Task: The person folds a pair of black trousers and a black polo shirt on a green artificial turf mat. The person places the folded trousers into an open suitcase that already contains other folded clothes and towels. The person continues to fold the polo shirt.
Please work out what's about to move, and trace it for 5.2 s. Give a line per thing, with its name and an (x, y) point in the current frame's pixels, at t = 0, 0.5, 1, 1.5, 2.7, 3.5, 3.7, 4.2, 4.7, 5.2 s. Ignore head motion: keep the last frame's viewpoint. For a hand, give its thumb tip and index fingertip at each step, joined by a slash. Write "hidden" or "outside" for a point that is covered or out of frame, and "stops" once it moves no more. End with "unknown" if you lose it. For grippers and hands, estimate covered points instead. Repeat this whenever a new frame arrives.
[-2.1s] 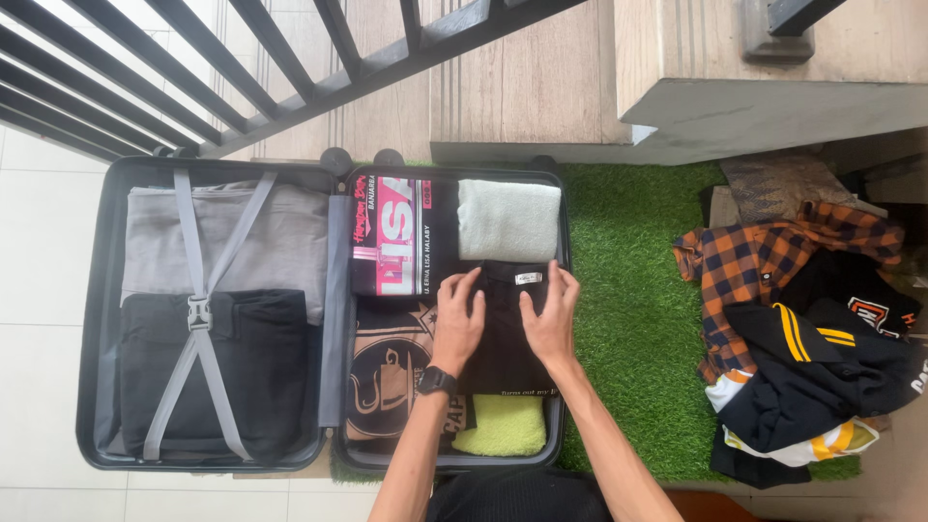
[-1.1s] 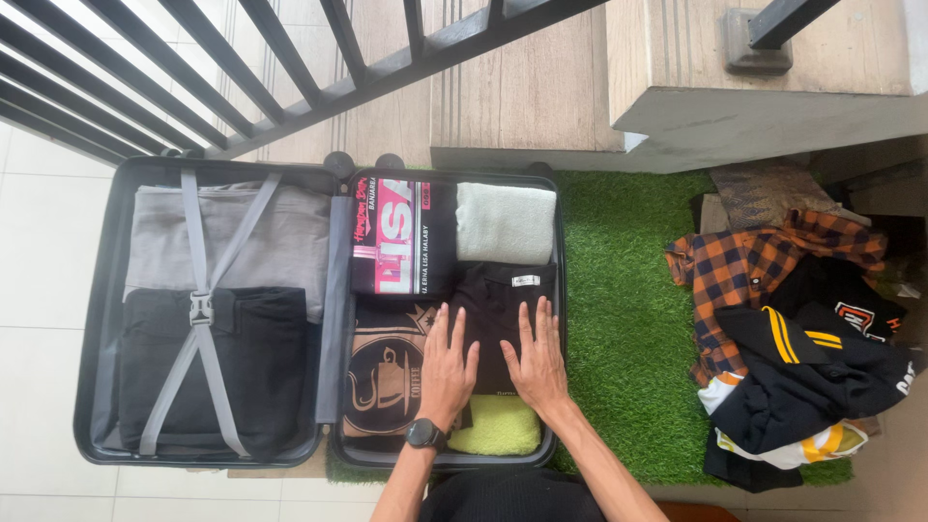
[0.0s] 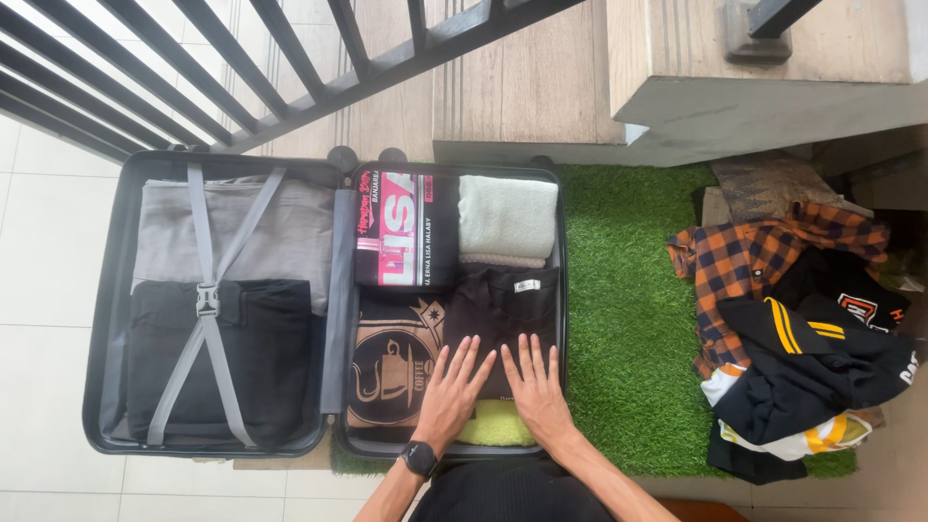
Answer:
black polo shirt with yellow trim: (806, 371) (806, 371) (806, 371) (806, 371) (808, 329) (777, 274) (772, 275) (764, 274) (811, 291) (791, 331)
left hand: (464, 384)/(493, 347) (488, 405)/(493, 351) (503, 440)/(491, 358) (500, 414)/(493, 351) (819, 350)/(812, 298) (740, 328)/(730, 294) (734, 325)/(721, 303) (716, 320)/(683, 299) (769, 374)/(789, 359) (764, 411)/(772, 386)
right hand: (530, 385)/(507, 345) (526, 390)/(507, 345) (506, 437)/(505, 359) (508, 410)/(503, 353) (831, 339)/(838, 318) (810, 328)/(823, 314) (822, 319)/(825, 313) (816, 317)/(816, 317) (812, 322)/(839, 294) (823, 327)/(799, 324)

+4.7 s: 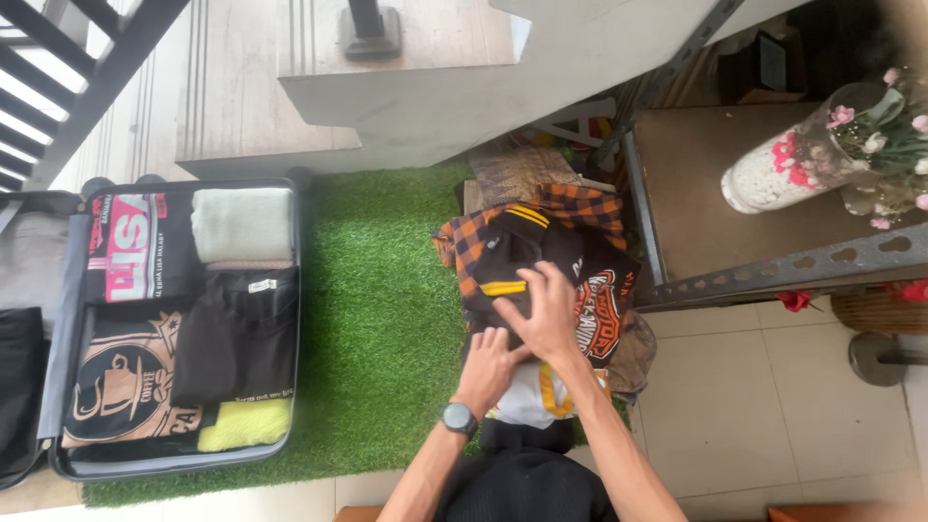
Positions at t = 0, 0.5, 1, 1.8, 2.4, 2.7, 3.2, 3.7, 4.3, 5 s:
black polo shirt with yellow trim: (508, 276) (517, 317) (459, 376) (317, 453) (387, 459) (382, 468) (372, 456) outside (397, 331) (414, 335)
left hand: (510, 361)/(527, 345) (497, 396)/(501, 371) (400, 402)/(418, 397) (366, 480)/(370, 449) (352, 464)/(353, 428) (298, 442)/(299, 419) (230, 444)/(216, 413) outside/(104, 505) (366, 358)/(362, 349) (334, 429)/(326, 426)
right hand: (503, 304)/(524, 275) (564, 312)/(549, 311) (439, 412)/(430, 413) (393, 453)/(391, 396) (439, 403)/(445, 418) (474, 407)/(495, 401) (484, 416)/(481, 376) (631, 490)/(587, 440) (470, 334)/(489, 309) (539, 400)/(550, 404)

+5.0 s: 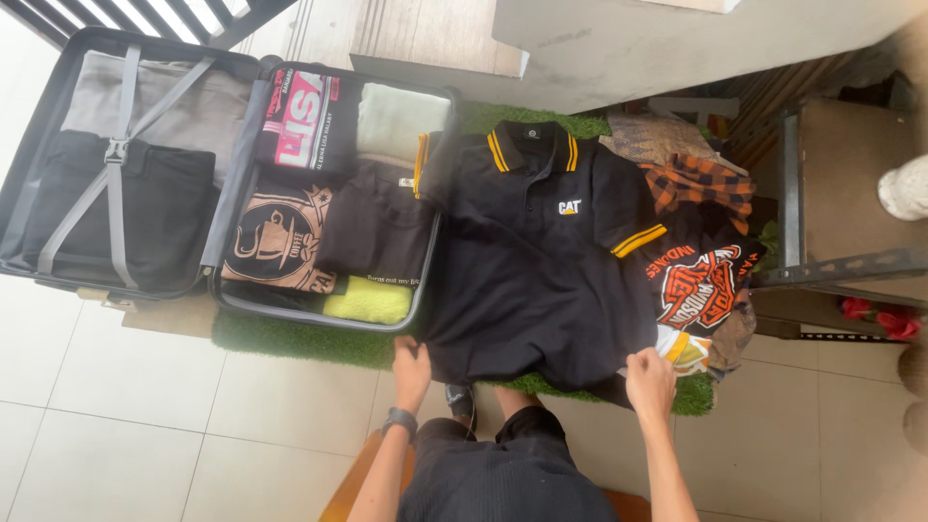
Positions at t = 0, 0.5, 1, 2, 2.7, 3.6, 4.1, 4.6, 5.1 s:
black polo shirt with yellow trim: (522, 268) (518, 276) (513, 262) (550, 270) (552, 279) (922, 237) (635, 267) (547, 243) (562, 253)
left hand: (423, 342)/(413, 338) (375, 354)/(365, 354) (590, 380)/(573, 354) (614, 366)/(606, 355) (603, 434)/(602, 419) outside/(882, 510) (517, 396)/(517, 377) (417, 383)/(416, 382) (670, 367)/(661, 358)
right hand: (630, 355)/(636, 362) (624, 368)/(644, 372) (645, 272)/(650, 244) (733, 140)/(724, 128) (734, 177)/(723, 171) unknown

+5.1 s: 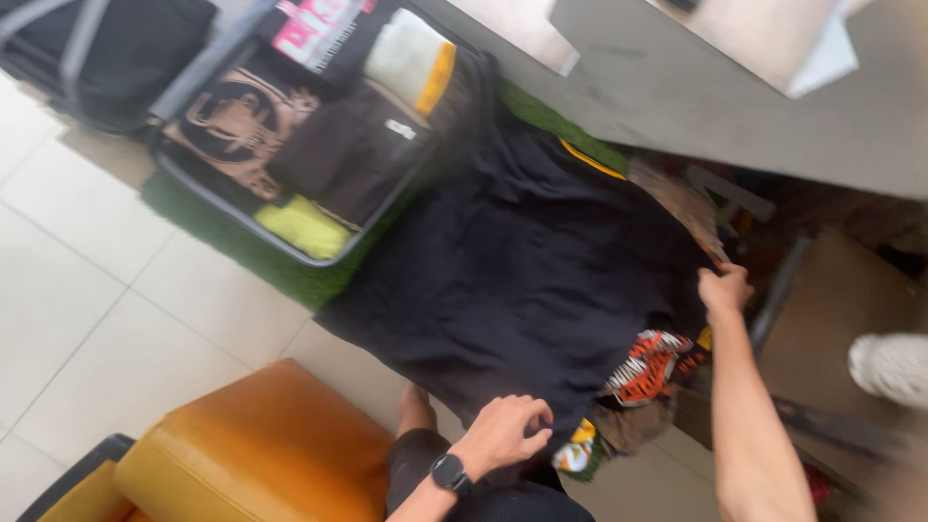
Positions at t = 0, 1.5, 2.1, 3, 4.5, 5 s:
black polo shirt with yellow trim: (515, 276) (487, 283) (491, 278) (502, 293) (488, 251) (500, 260)
left hand: (545, 430)/(541, 417) (520, 421)/(513, 413) (513, 443)/(505, 431) (536, 435)/(524, 426) (470, 175)/(483, 167) (479, 180)/(479, 182)
right hand: (696, 265)/(722, 260) (594, 156)/(620, 141) (640, 223)/(649, 227) (575, 317)/(559, 309) (407, 107)/(410, 69) (515, 157)/(526, 160)

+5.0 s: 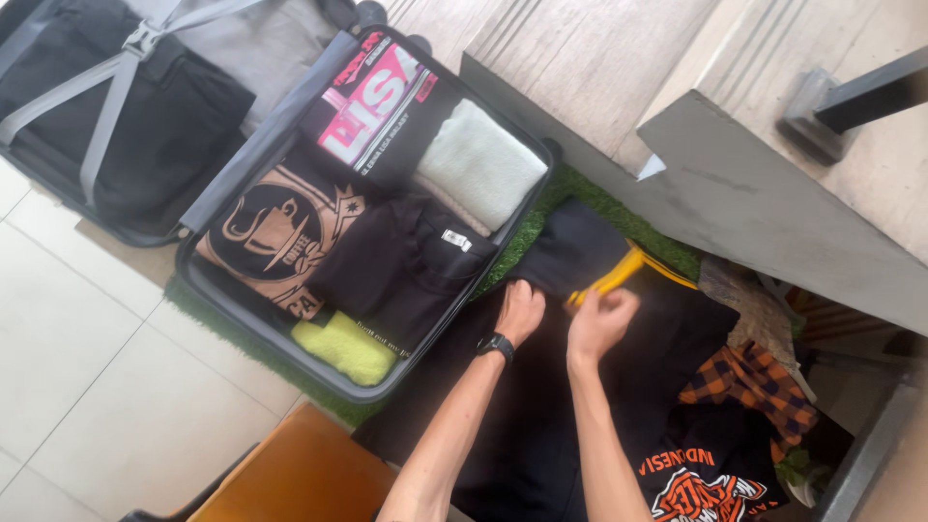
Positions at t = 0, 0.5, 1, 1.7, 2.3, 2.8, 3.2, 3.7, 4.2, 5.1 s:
black polo shirt with yellow trim: (558, 391) (555, 383) (562, 364) (554, 374) (538, 380) (538, 390) (535, 407) (531, 408) (541, 408) (560, 426)
left hand: (536, 283)/(533, 278) (517, 275)/(538, 265) (550, 244)/(547, 211) (490, 332)/(487, 314) (434, 383)/(419, 365) (410, 421)/(399, 406) (380, 467)/(382, 452) outside/(431, 511) outside outside
right hand: (589, 286)/(602, 292) (591, 213)/(592, 218) (553, 156)/(557, 161) (606, 279)/(622, 280) (582, 281)/(625, 277) (562, 297)/(585, 267) (529, 319)/(522, 299) (626, 370)/(628, 349) (688, 351)/(707, 336) (735, 326)/(736, 322)

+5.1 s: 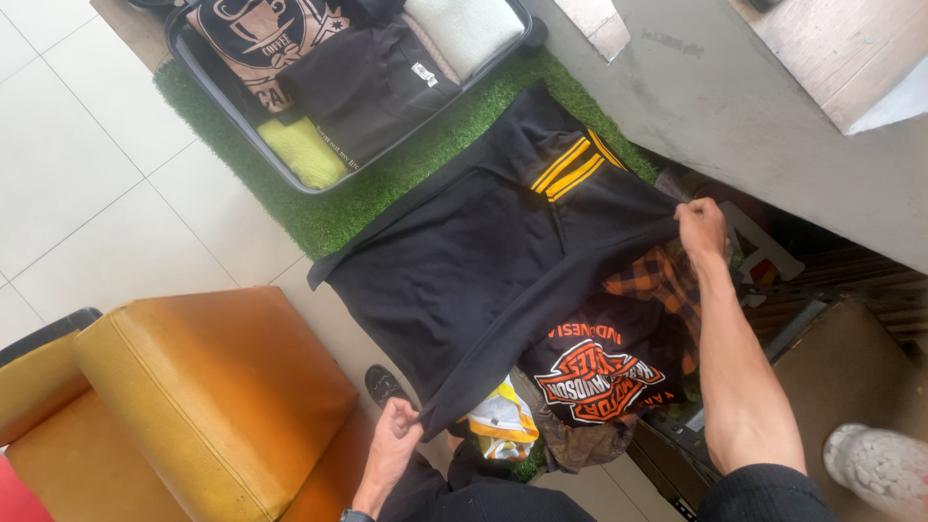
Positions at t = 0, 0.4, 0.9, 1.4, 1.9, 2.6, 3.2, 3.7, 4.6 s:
black polo shirt with yellow trim: (486, 261) (490, 263) (495, 259) (492, 265) (482, 260) (463, 241) (452, 237) (459, 227) (464, 230)
left hand: (420, 423)/(412, 419) (425, 411)/(426, 402) (450, 420)/(438, 398) (446, 423)/(441, 405) (462, 430)/(462, 397) (394, 370)/(392, 366) (374, 348)/(370, 346) (531, 283)/(532, 247) (518, 292)/(513, 257)
right hand: (678, 213)/(682, 214) (688, 212)/(694, 216) (681, 225)/(696, 219) (687, 232)/(701, 217) (672, 256)/(664, 234) (633, 162)/(638, 145) (603, 159)/(618, 146) (560, 197)/(565, 171) (534, 234)/(545, 194)

